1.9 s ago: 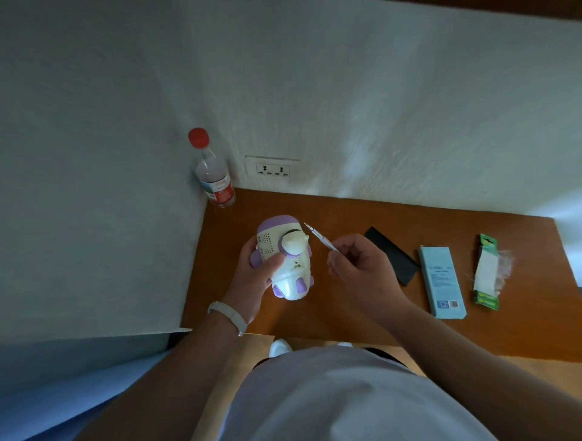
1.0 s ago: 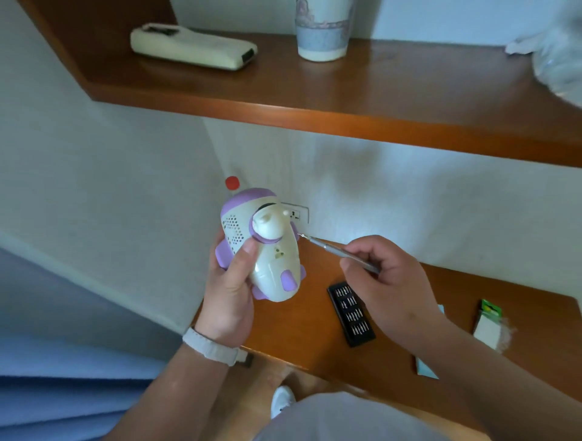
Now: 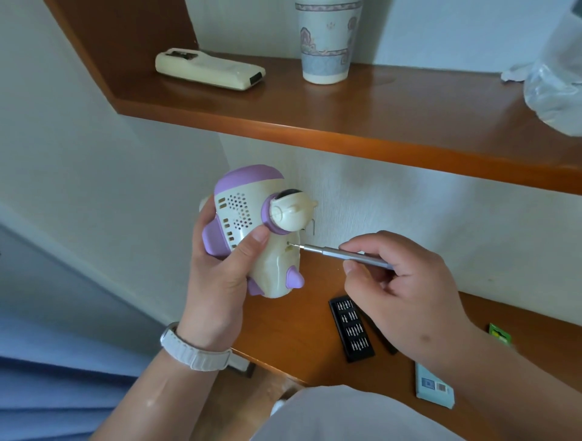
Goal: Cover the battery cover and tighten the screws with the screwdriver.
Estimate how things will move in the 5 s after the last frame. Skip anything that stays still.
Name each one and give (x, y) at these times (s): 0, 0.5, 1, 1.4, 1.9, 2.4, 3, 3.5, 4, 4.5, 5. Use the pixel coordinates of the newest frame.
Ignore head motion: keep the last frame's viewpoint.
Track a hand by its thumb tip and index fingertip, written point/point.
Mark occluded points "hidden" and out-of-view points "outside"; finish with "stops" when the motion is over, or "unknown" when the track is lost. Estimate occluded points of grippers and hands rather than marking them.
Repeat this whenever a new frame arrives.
white and purple toy airplane: (258, 231) (263, 236) (275, 239) (286, 235) (297, 232) (306, 234) (306, 239) (301, 242) (295, 246) (297, 248) (301, 244)
silver screwdriver handle: (350, 256) (349, 261) (355, 264) (363, 257) (374, 254) (384, 258) (383, 261) (377, 270) (372, 272) (372, 274) (373, 267)
small screwdriver bit: (295, 246) (299, 252) (310, 256) (320, 251) (331, 248) (341, 251) (341, 255) (336, 261) (329, 262) (330, 266) (334, 261)
left hand: (262, 226)/(233, 198) (278, 238)/(234, 199) (290, 242)/(248, 200) (301, 238)/(259, 195) (313, 234)/(273, 194) (324, 234)/(283, 195) (324, 239)/(283, 198) (320, 242)/(278, 201) (314, 245)/(272, 204) (313, 247)/(273, 207) (318, 242)/(278, 203)
right hand: (348, 264)/(333, 250) (346, 272)/(336, 258) (347, 272)/(349, 269) (359, 263)/(355, 266) (368, 262)/(366, 258) (374, 266)/(376, 259) (371, 268)/(371, 260) (371, 268)/(369, 276) (366, 279)/(367, 276) (361, 280)/(364, 272) (361, 271)/(366, 267)

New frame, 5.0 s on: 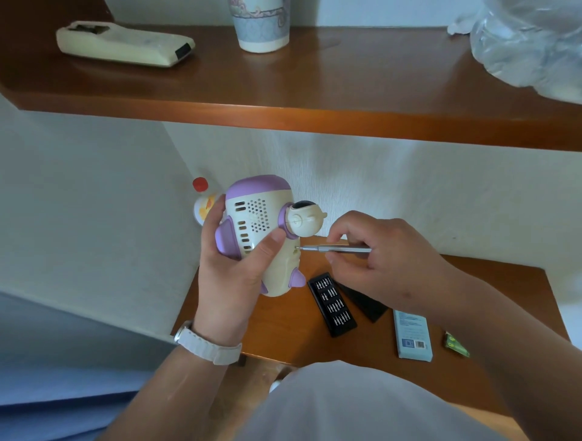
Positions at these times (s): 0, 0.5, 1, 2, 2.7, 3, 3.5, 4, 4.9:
white and purple toy airplane: (264, 235) (270, 227) (270, 224) (257, 242) (260, 249) (263, 249) (280, 250) (281, 248) (265, 251)
silver screwdriver handle: (340, 248) (347, 240) (345, 240) (332, 255) (327, 260) (330, 260) (347, 260) (346, 256) (327, 258)
small screwdriver bit: (299, 248) (306, 239) (305, 238) (291, 255) (290, 261) (293, 260) (310, 262) (311, 257) (293, 254)
left hand: (279, 231)/(233, 193) (288, 220)/(240, 185) (286, 220)/(244, 184) (271, 239)/(233, 202) (272, 244)/(233, 211) (276, 241)/(237, 214) (289, 245)/(253, 212) (291, 238)/(256, 217) (259, 241)/(242, 230)
right hand: (328, 254)/(333, 249) (332, 240)/(340, 246) (335, 245)/(337, 243) (316, 256)/(321, 257) (316, 263)/(323, 267) (320, 269)/(320, 259) (332, 258)/(338, 265) (341, 261)/(345, 263) (319, 261)/(324, 265)

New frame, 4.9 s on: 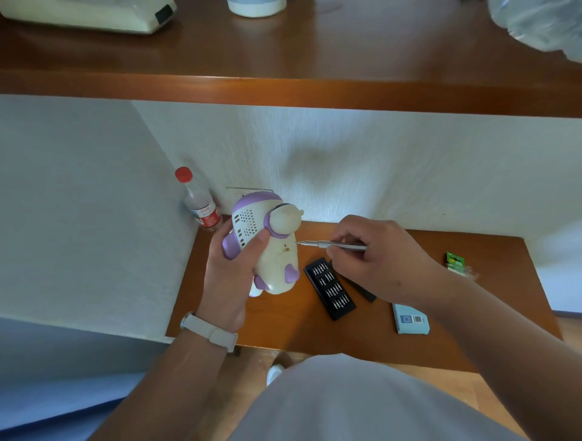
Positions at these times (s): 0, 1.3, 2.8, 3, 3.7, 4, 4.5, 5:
white and purple toy airplane: (265, 242) (256, 273) stops
silver screwdriver handle: (338, 245) (329, 278) (336, 297) (343, 302) (356, 323) (336, 313) (323, 294) (322, 292)
small screwdriver bit: (301, 243) (316, 264) (350, 288) (351, 277) (361, 281) (347, 277) (330, 276) (324, 281)
left hand: (262, 231)/(239, 221) (247, 267)/(254, 264) (335, 284)/(339, 292) (346, 287)/(347, 296) (358, 315)/(363, 319) (336, 304)/(338, 305) (320, 287)/(318, 289) (320, 282)/(316, 286)
right hand: (329, 249)/(335, 252) (334, 285)/(329, 293) (352, 290)/(349, 299) (353, 277)/(346, 281) (361, 276)/(362, 280) (350, 273)/(348, 275) (334, 274)/(332, 278) (327, 277)/(326, 281)

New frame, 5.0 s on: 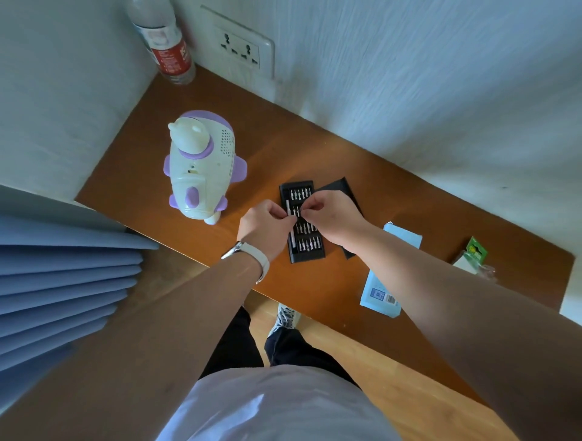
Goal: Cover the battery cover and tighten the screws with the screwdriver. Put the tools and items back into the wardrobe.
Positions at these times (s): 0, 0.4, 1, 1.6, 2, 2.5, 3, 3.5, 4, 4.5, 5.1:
silver screwdriver handle: (291, 224) (291, 224) (290, 222) (284, 218) (258, 213) (257, 220) (279, 193) (312, 176) (353, 172) (374, 187) (415, 219)
black screwdriver bit tray: (303, 222) (303, 222) (302, 220) (295, 216) (273, 211) (271, 218) (298, 193) (336, 181) (387, 170) (400, 146) (446, 181)
black case sleeve: (342, 202) (342, 202) (342, 202) (342, 202) (347, 206) (344, 224) (399, 233) (485, 253) outside outside outside
left hand: (293, 211)/(286, 214) (288, 211)/(282, 206) (290, 210)/(283, 203) (291, 211)/(281, 200) (266, 205)/(258, 192) (265, 211)/(256, 197) (290, 186)/(287, 170) (323, 171)/(322, 152) (369, 153)/(363, 134) (387, 153)/(375, 116) (422, 186)/(411, 140)
right hand: (305, 208)/(301, 212) (305, 207)/(316, 198) (304, 208)/(316, 202) (333, 202)/(335, 201) (333, 220)/(360, 205) (341, 228)/(347, 221) (373, 247)/(387, 194) (511, 227)/(438, 202) (471, 296)/(513, 219) (508, 372)/(523, 259) (534, 381)/(542, 281)

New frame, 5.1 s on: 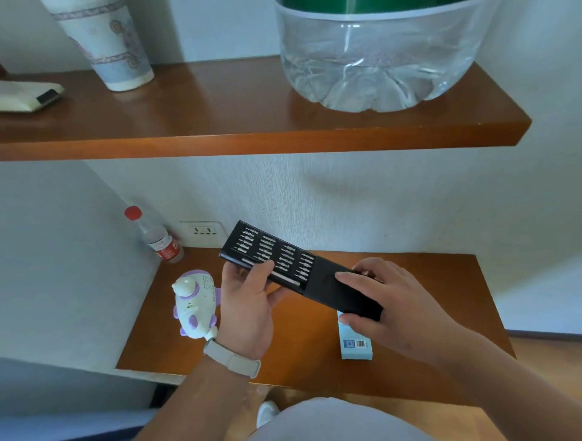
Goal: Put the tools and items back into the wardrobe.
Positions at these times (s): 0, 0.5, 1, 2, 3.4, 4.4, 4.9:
silver screwdriver handle: (276, 275) (272, 276) (257, 276) (283, 310) hidden hidden hidden
black screwdriver bit tray: (269, 257) (266, 257) (264, 262) (275, 295) hidden hidden hidden
black case sleeve: (343, 290) (342, 288) (324, 290) (345, 290) (296, 301) (291, 291) (291, 298)
left hand: (268, 262)/(260, 248) (262, 260)/(253, 249) (272, 272)/(262, 255) (275, 288)/(267, 272) (285, 299)/(268, 281) (289, 290)/(291, 275) (292, 302)/(293, 291)
right hand: (343, 317)/(338, 276) (343, 318)/(334, 278) (322, 317)/(317, 276) (348, 313)/(338, 274) (307, 301)/(324, 268) (305, 301)/(304, 305) (297, 310)/(299, 316)

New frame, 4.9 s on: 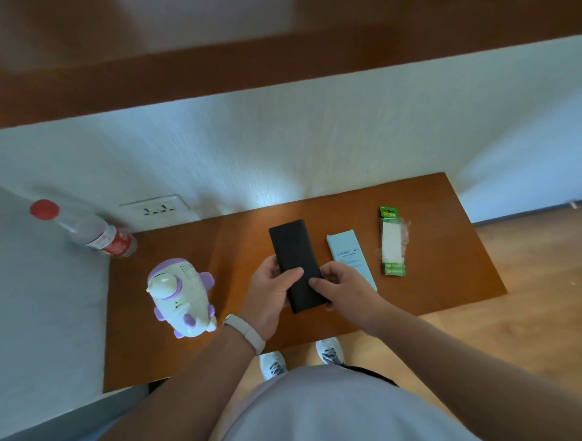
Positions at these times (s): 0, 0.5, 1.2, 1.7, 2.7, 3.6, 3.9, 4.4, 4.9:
black case sleeve: (299, 265) (310, 260) (308, 261) (295, 247) (280, 260) (251, 267) (256, 267) (307, 283) (485, 347)
green and white battery pack: (393, 241) (393, 241) (386, 237) (318, 238) (290, 238) (263, 247) (268, 248) (329, 269) (523, 335)
light blue box: (350, 256) (350, 256) (350, 256) (350, 256) (350, 256) (340, 266) (334, 278) (390, 344) outside
left hand: (301, 268)/(297, 256) (313, 263)/(310, 249) (310, 263)/(306, 250) (308, 254)/(307, 245) (284, 249)/(289, 241) (256, 258)/(261, 248) (261, 259)/(268, 248) (315, 276)/(326, 264) (503, 339)/(509, 332)
right hand: (310, 276)/(312, 281) (393, 264)/(400, 259) (377, 264)/(393, 259) (315, 277)/(334, 264) (351, 255)/(358, 250) (344, 270)/(354, 258) (344, 278)/(354, 259) (388, 305)/(405, 290) outside

